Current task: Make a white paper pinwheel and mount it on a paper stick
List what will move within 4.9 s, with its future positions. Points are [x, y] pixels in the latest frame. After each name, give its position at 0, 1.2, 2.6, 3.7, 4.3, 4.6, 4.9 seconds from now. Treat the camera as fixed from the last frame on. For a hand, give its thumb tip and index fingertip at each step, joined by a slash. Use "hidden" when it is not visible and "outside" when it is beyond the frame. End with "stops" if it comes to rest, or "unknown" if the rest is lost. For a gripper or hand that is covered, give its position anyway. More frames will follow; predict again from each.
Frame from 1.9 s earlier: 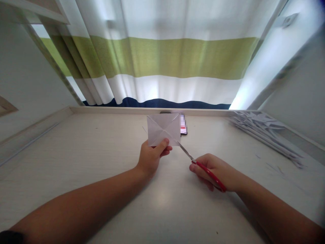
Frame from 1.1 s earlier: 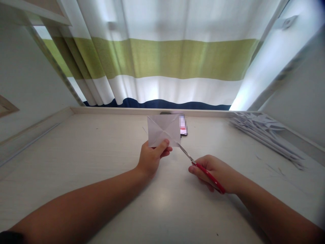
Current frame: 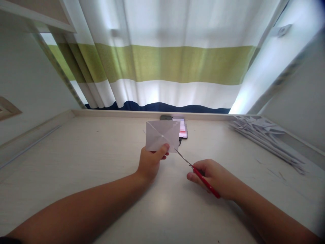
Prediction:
white paper pinwheel sheet: [162, 136] [165, 137] [168, 140] [171, 143] [170, 142] [168, 141] [166, 138]
red-handled scissors: [197, 172] [197, 175] [196, 174] [195, 173] [195, 174] [196, 172] [203, 161]
left hand: [168, 146]/[167, 147] [170, 147]/[168, 149] [173, 151]/[172, 157] [175, 152]/[173, 157] [174, 153]/[173, 157] [173, 151]/[172, 152] [171, 149]/[169, 149]
right hand: [187, 178]/[200, 183] [185, 179]/[199, 185] [185, 177]/[198, 186] [184, 177]/[197, 185] [183, 176]/[197, 185] [184, 174]/[198, 183] [196, 164]/[205, 168]

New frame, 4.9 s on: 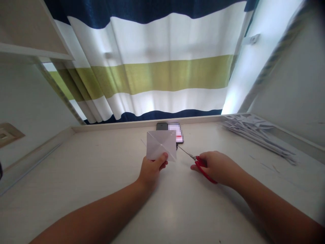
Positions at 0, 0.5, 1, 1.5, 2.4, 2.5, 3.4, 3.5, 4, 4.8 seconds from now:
white paper pinwheel sheet: [161, 145] [168, 150] [175, 156] [178, 160] [183, 169] [183, 172] [181, 168] [181, 168] [181, 168] [172, 155]
red-handled scissors: [199, 163] [206, 162] [213, 162] stops
left hand: [167, 155]/[166, 155] [171, 159]/[169, 161] [178, 166]/[175, 164] [179, 166]/[178, 162] [184, 176]/[185, 173] [184, 177]/[184, 175] [184, 176]/[184, 167] [185, 177]/[184, 167] [187, 174]/[184, 167] [172, 158]/[171, 153]
right hand: [193, 168]/[203, 170] [208, 162]/[214, 164] [187, 175]/[181, 171] [186, 174]/[185, 177] [190, 171]/[192, 173] [190, 172]/[191, 174] [190, 173]/[192, 177] [190, 173]/[191, 177] [189, 174]/[191, 178] [185, 171]/[192, 176]

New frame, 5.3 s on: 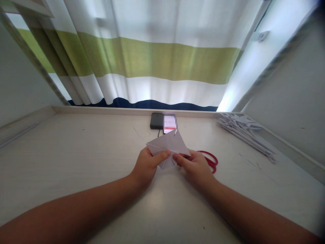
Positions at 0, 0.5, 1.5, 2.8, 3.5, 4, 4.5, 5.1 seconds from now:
white paper pinwheel sheet: [169, 149] [169, 151] [167, 149] [180, 147] [178, 150] [177, 149] [176, 151] [175, 151]
left hand: [171, 152]/[171, 145] [171, 152]/[171, 146] [169, 150]/[169, 141] [171, 164]/[174, 161] [172, 159]/[172, 160] [171, 158]/[171, 162] [173, 163]/[170, 169] [173, 164]/[168, 170]
right hand: [174, 157]/[173, 159] [176, 156]/[175, 156] [173, 159]/[175, 164] [184, 150]/[180, 146] [180, 154]/[178, 150] [179, 154]/[178, 153] [178, 155]/[180, 160] [178, 155]/[179, 162]

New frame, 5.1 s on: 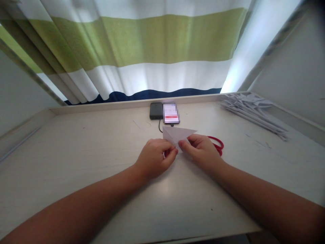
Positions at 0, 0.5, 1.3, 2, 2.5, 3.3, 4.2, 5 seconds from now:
white paper pinwheel sheet: [176, 139] [176, 139] [176, 144] [173, 144] [173, 143] [173, 142] [175, 146] [182, 145]
left hand: [175, 152]/[171, 158] [175, 151]/[170, 159] [178, 148]/[176, 141] [175, 145]/[173, 143] [173, 143]/[173, 140] [173, 142]/[173, 140] [177, 147]/[177, 143] [172, 155]/[176, 154]
right hand: [180, 142]/[181, 149] [178, 146]/[175, 145] [177, 148]/[177, 151] [177, 154]/[178, 159] [176, 156]/[177, 158] [176, 154]/[175, 159] [177, 148]/[178, 151] [186, 143]/[179, 143]

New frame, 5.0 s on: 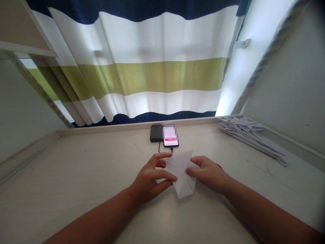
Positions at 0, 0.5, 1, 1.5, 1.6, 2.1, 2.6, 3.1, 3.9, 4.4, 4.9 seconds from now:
white paper pinwheel sheet: [182, 173] [181, 174] [179, 173] [179, 173] [179, 173] [179, 173] [180, 172] [181, 171] [183, 183] [192, 199] [189, 194]
left hand: [172, 183]/[176, 183] [176, 180]/[177, 180] [175, 178]/[171, 179] [175, 178]/[172, 180] [175, 178]/[172, 180] [176, 179]/[167, 159] [180, 180]/[179, 181] [176, 172]/[172, 181] [161, 162]/[171, 159] [178, 203]/[191, 205] [186, 195]/[187, 182]
right hand: [186, 171]/[180, 169] [184, 175]/[182, 176] [182, 174]/[181, 176] [181, 174]/[181, 176] [181, 174]/[181, 176] [181, 173]/[179, 173] [180, 175]/[176, 170] [182, 171]/[177, 167] [185, 184]/[182, 184] [194, 197]/[191, 194] [191, 194]/[187, 191]

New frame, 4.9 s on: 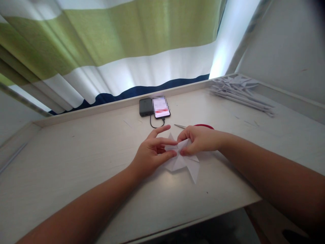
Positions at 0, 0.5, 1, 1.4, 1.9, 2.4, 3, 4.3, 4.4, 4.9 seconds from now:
white paper pinwheel sheet: [180, 155] [179, 151] [177, 153] [177, 152] [176, 150] stops
left hand: [177, 155]/[177, 145] [163, 147]/[164, 141] [166, 155]/[166, 145] [173, 155]/[170, 147] [173, 151]/[169, 140] [169, 146]/[171, 145] [173, 150]/[172, 143] [171, 144]/[172, 147] stops
right hand: [181, 154]/[179, 153] [181, 150]/[178, 148] [181, 152]/[179, 150] [180, 154]/[178, 152] [179, 150]/[177, 147] [178, 149]/[177, 146] [177, 149]/[176, 146] [176, 148]/[178, 149] [176, 148]/[178, 150] [177, 151]/[179, 152]

